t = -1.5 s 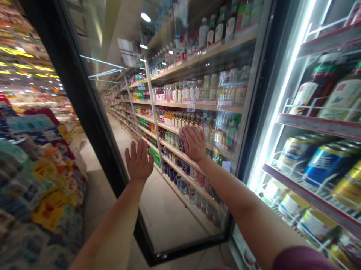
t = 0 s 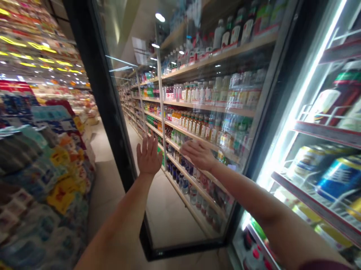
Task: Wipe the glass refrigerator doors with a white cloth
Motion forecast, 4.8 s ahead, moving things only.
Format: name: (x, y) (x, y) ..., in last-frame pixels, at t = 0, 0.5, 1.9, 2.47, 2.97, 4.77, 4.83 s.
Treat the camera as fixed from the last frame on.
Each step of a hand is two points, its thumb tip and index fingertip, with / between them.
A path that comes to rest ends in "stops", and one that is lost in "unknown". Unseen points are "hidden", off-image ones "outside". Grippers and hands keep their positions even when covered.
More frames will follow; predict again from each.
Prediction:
white cloth: (184, 149) (194, 135) (191, 119) (179, 105) (183, 102) (197, 97) (197, 98)
black-framed glass refrigerator door: (183, 116) (183, 118) (177, 102) (177, 101) (177, 99) (197, 119) (197, 118)
left hand: (161, 150)/(157, 138) (160, 150)/(158, 138) (164, 90)/(160, 67) stops
right hand: (190, 154)/(181, 149) (196, 145)/(188, 137) (195, 126)/(188, 116) (185, 110)/(176, 98) (188, 109)/(181, 97) (196, 102)/(196, 90) (196, 102)/(196, 90)

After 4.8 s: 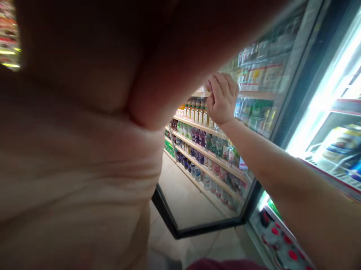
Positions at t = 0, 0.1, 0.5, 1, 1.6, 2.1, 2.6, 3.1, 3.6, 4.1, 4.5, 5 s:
white cloth: (210, 86) (210, 88) (209, 83) (195, 95) (190, 100) (185, 91) (196, 80) (200, 87) (190, 101) (197, 97) (197, 98) (207, 92)
black-framed glass refrigerator door: (212, 113) (211, 112) (200, 110) (193, 109) (186, 105) (181, 107) (182, 105) (184, 106) stops
right hand: (210, 93)/(207, 77) (210, 93)/(207, 77) (209, 93)/(206, 76) (200, 106)/(191, 91) (196, 107)/(184, 99) (192, 101)/(180, 89) (200, 93)/(191, 77) (201, 99)/(192, 84) (198, 109)/(185, 99) (203, 105)/(193, 91) (204, 106)/(193, 93) (210, 104)/(202, 87)

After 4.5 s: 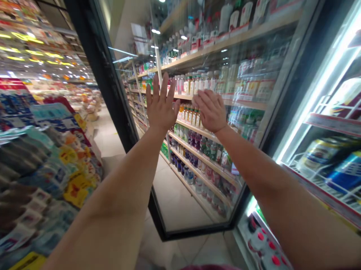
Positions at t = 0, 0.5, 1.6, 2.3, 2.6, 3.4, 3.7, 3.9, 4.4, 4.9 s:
white cloth: (196, 101) (206, 97) (191, 85) (195, 98) (209, 86) (208, 98) (211, 98) (211, 99) (212, 104) (208, 109)
black-framed glass refrigerator door: (185, 109) (185, 109) (185, 108) (183, 108) (183, 108) (183, 107) (182, 110) (184, 110) (191, 111) (193, 114)
right hand: (201, 110)/(193, 97) (207, 108)/(201, 93) (200, 90)/(189, 78) (203, 104)/(192, 91) (210, 99)/(204, 82) (211, 108)/(205, 93) (213, 108)/(209, 91) (210, 113)/(204, 97) (214, 115)/(207, 101) (212, 118)/(204, 106)

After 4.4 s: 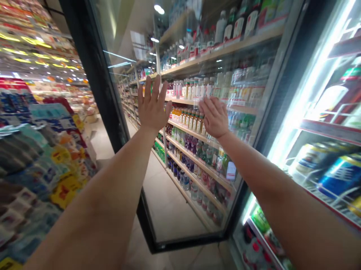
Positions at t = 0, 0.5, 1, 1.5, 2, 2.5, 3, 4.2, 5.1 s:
white cloth: (202, 106) (199, 112) (196, 107) (208, 93) (194, 106) (190, 112) (192, 112) (197, 101) (200, 101)
right hand: (205, 117)/(198, 104) (203, 120)/(195, 108) (203, 112)/(193, 102) (206, 105)/(202, 89) (198, 117)/(189, 105) (197, 120)/(185, 109) (199, 119)/(190, 107) (200, 112)/(193, 98) (201, 113)/(195, 97)

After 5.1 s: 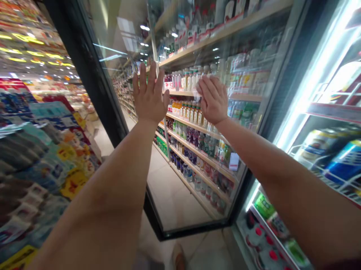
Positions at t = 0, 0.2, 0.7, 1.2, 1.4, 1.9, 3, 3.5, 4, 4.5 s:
white cloth: (200, 86) (189, 99) (198, 89) (197, 90) (189, 102) (192, 97) (190, 101) (192, 101) (186, 106) (192, 62)
right hand: (201, 100)/(194, 83) (196, 107)/(186, 94) (201, 101)/(194, 86) (200, 103)/(192, 87) (196, 109)/(184, 99) (201, 103)/(191, 91) (195, 111)/(185, 99) (197, 110)/(189, 98) (193, 115)/(180, 110) (198, 75)/(189, 60)

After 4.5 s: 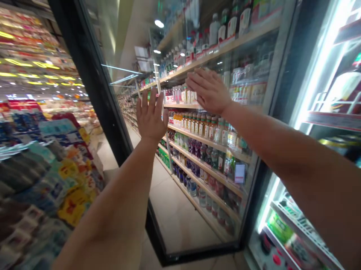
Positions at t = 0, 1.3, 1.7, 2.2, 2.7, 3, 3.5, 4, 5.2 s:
white cloth: (191, 81) (204, 82) (209, 78) (203, 86) (207, 83) (214, 81) (212, 82) (207, 87) (196, 85)
left hand: (169, 110)/(164, 92) (167, 111)/(161, 93) (169, 112)/(164, 93) (168, 112)/(163, 93) (168, 112)/(163, 94) (166, 113)/(163, 95) (169, 112)/(163, 95) (166, 113)/(162, 96) (175, 116)/(163, 97)
right hand: (198, 92)/(188, 80) (208, 93)/(202, 74) (211, 88)/(209, 69) (208, 96)/(202, 79) (213, 94)/(208, 78) (215, 91)/(214, 70) (216, 89)/(214, 72) (210, 95)/(206, 85) (195, 93)/(196, 78)

